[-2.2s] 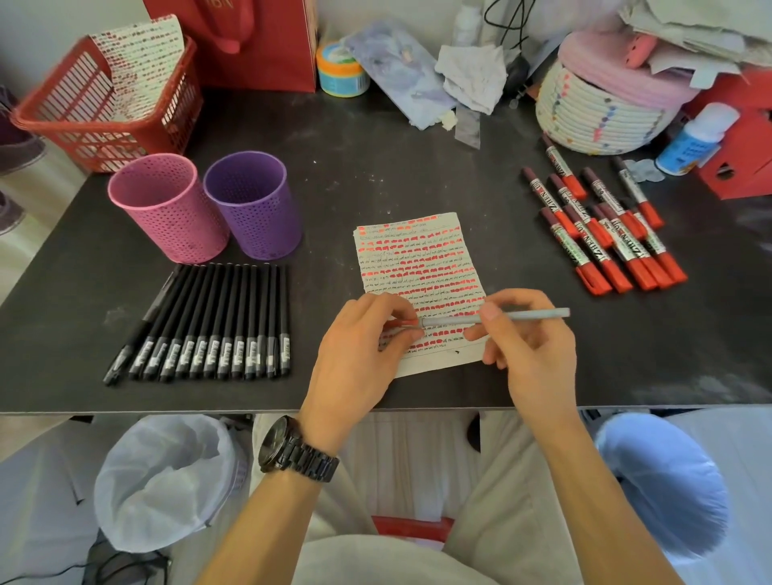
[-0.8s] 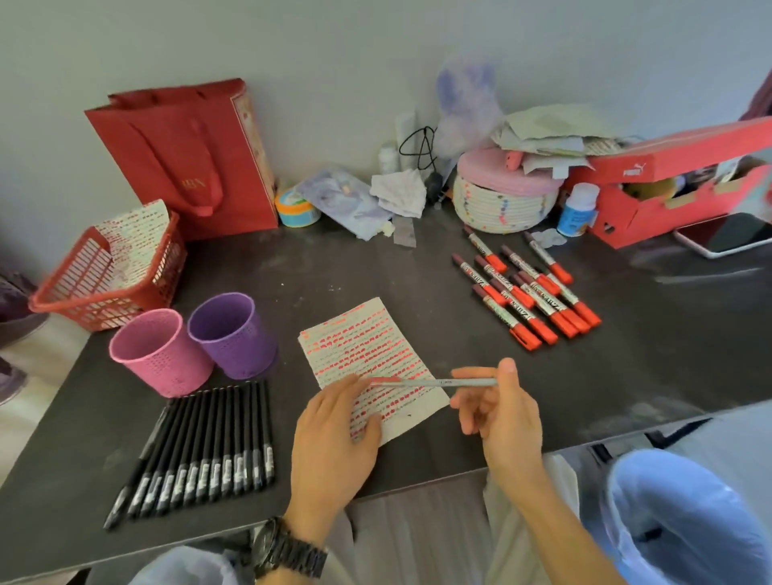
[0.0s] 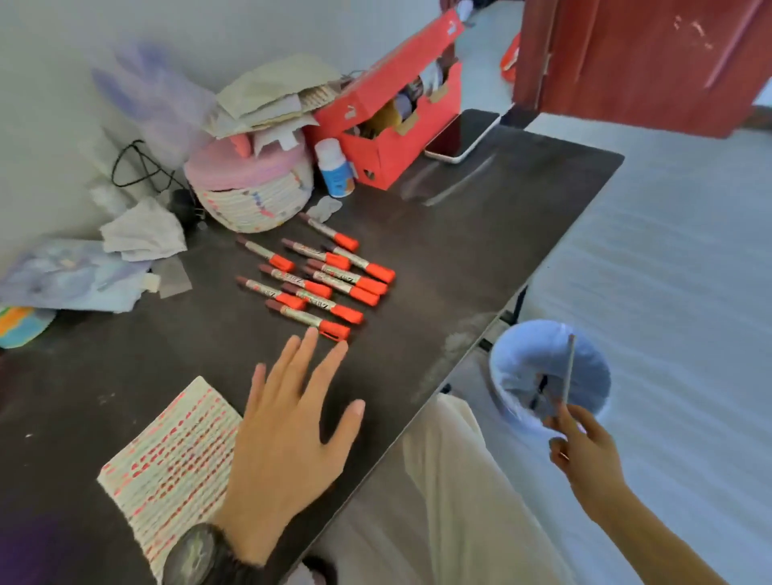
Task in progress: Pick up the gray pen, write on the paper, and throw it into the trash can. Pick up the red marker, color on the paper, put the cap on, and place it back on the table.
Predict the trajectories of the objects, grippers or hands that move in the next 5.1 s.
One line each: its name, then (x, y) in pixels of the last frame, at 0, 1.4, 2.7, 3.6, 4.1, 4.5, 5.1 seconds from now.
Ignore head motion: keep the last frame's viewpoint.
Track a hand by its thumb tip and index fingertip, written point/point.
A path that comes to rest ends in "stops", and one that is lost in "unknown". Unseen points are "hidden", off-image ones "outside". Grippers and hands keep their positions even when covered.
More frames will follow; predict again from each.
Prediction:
red marker: (322, 303) (322, 303) (322, 303) (348, 398) (364, 570) outside outside
left hand: (362, 401)/(347, 340) (450, 377)/(445, 322) (188, 546)/(178, 498) outside/(150, 560) outside outside outside
right hand: (555, 404)/(546, 411) (524, 402)/(522, 394) (311, 359)/(310, 320) (328, 416)/(296, 419) outside (370, 522)/(401, 579) (340, 564)/outside

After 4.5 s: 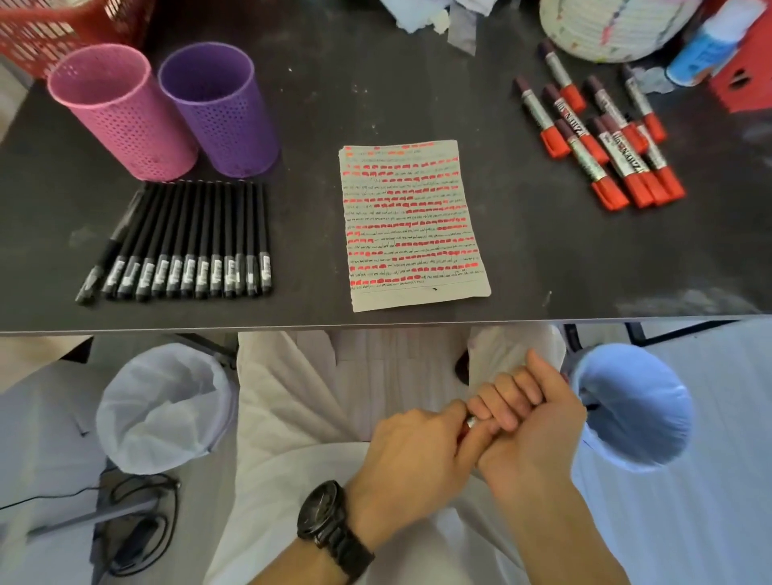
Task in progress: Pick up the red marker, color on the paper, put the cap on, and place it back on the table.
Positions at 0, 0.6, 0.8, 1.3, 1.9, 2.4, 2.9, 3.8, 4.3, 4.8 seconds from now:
red marker: (495, 413) (511, 404) (528, 361) (568, 220) (503, 255) (499, 253) (500, 255) (520, 230) (498, 227) (486, 237)
left hand: (500, 433)/(466, 431) (513, 439)/(458, 460) (516, 445)/(456, 413) (435, 272)/(397, 238) (446, 284)/(399, 227) (445, 285)/(399, 229) (446, 285)/(400, 229) (418, 246)/(395, 216) (386, 226)/(386, 197) (398, 242)/(395, 220)
right hand: (522, 350)/(537, 402) (529, 349)/(558, 400) (551, 305)/(566, 357) (572, 165)/(538, 203) (459, 238)/(476, 259) (455, 238)/(468, 255) (457, 237)/(469, 256) (516, 186)/(490, 212) (506, 204)/(492, 209) (498, 222)/(479, 214)

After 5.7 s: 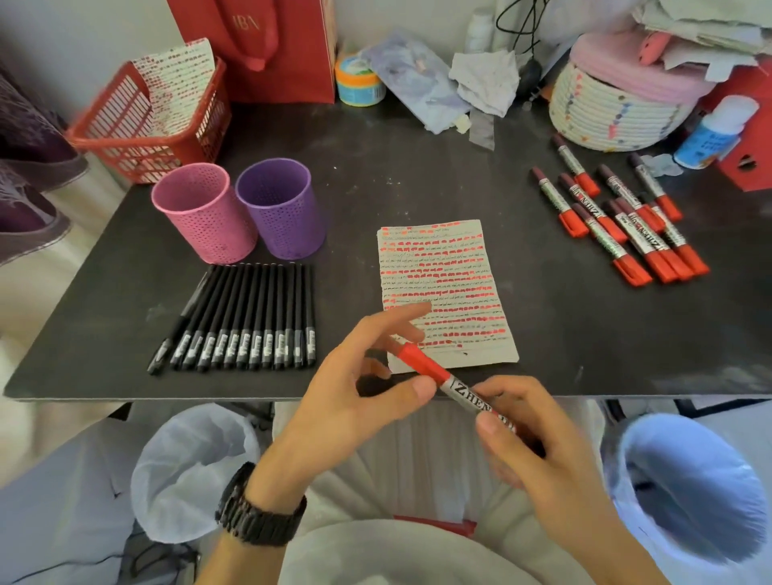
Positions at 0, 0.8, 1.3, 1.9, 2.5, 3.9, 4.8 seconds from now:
red marker: (464, 394) (445, 457) (506, 368) (589, 314) (593, 308) hidden (589, 315)
red marker: (558, 201) (558, 201) (558, 201) (558, 201) (558, 201) (565, 248) (538, 465)
left hand: (424, 375)/(429, 315) (406, 326)/(381, 386) (418, 279)/(434, 279) (435, 318)/(429, 285) (433, 315)/(428, 281) (432, 305)/(428, 279) (480, 442)/(466, 509)
right hand: (478, 422)/(472, 399) (457, 480)/(448, 481) (523, 398)/(518, 373) (582, 350)/(577, 329) (608, 333)/(608, 322) (549, 256)/(544, 238) (555, 410)/(559, 460)

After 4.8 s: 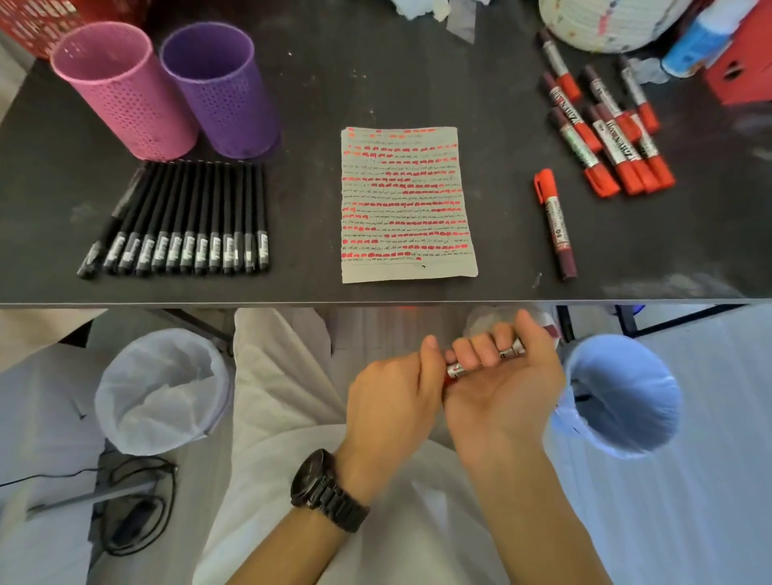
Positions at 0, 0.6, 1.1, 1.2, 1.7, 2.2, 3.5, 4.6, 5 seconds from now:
red marker: (489, 359) (578, 312) (524, 206) (510, 203) (488, 226) (485, 227) (489, 226) (512, 360) (471, 355)
left hand: (435, 340)/(418, 402) (363, 319)/(355, 395) (413, 260)/(385, 222) (416, 266)/(391, 228) (416, 266)/(390, 233) (416, 264)/(389, 233) (416, 265)/(389, 232) (363, 346)/(365, 350) (377, 375)/(375, 361)
right hand: (509, 311)/(508, 353) (623, 240)/(629, 304) (510, 160)/(479, 191) (467, 175)/(471, 203) (457, 215)/(457, 232) (453, 213)/(452, 230) (459, 215)/(458, 234) (500, 344)/(492, 353) (470, 332)/(457, 355)

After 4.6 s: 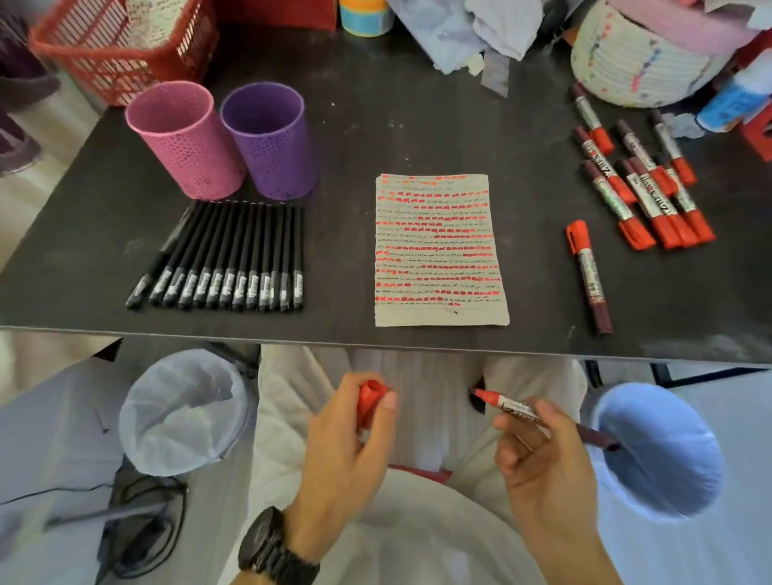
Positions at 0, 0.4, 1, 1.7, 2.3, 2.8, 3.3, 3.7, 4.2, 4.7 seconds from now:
red marker: (543, 417) (499, 408) (459, 419) (454, 396) (488, 294) (562, 342) (485, 308) (639, 282) (624, 260) (612, 268)
left hand: (391, 393)/(392, 397) (402, 421)/(400, 406) (425, 428)/(432, 412) (444, 389)/(426, 304) (459, 133)/(428, 209) (536, 182)/(490, 243) (414, 163)/(445, 181) (421, 237)/(413, 190) (423, 269)/(421, 225) (426, 270)/(421, 228)
right hand: (530, 398)/(522, 408) (498, 382)/(485, 408) (457, 397)/(448, 422) (474, 404)/(443, 405) (493, 300)/(479, 302) (559, 350)/(547, 340) (483, 320)/(482, 298) (606, 314)/(639, 282) (626, 287)/(632, 271) (612, 283)/(613, 265)

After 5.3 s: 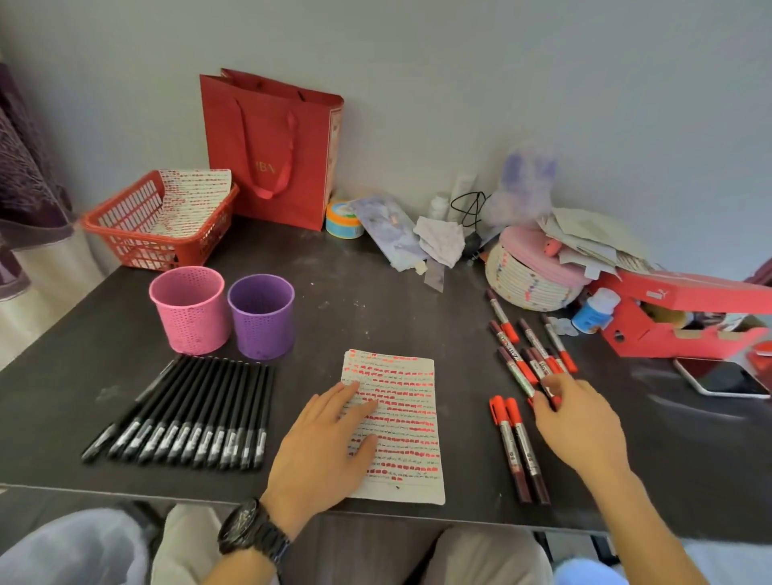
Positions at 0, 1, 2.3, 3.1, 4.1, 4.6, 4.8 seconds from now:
red marker: (521, 379) (457, 468) (533, 551) (466, 445) (461, 452) stops
left hand: (375, 433)/(377, 394) (365, 426)/(372, 404) (342, 551)/outside (403, 477)/(381, 427) (404, 475)/(380, 434) stops
right hand: (537, 395)/(541, 384) (432, 488)/(435, 460) (545, 483)/(560, 548) (433, 418)/(438, 441) (433, 437)/(435, 453) stops

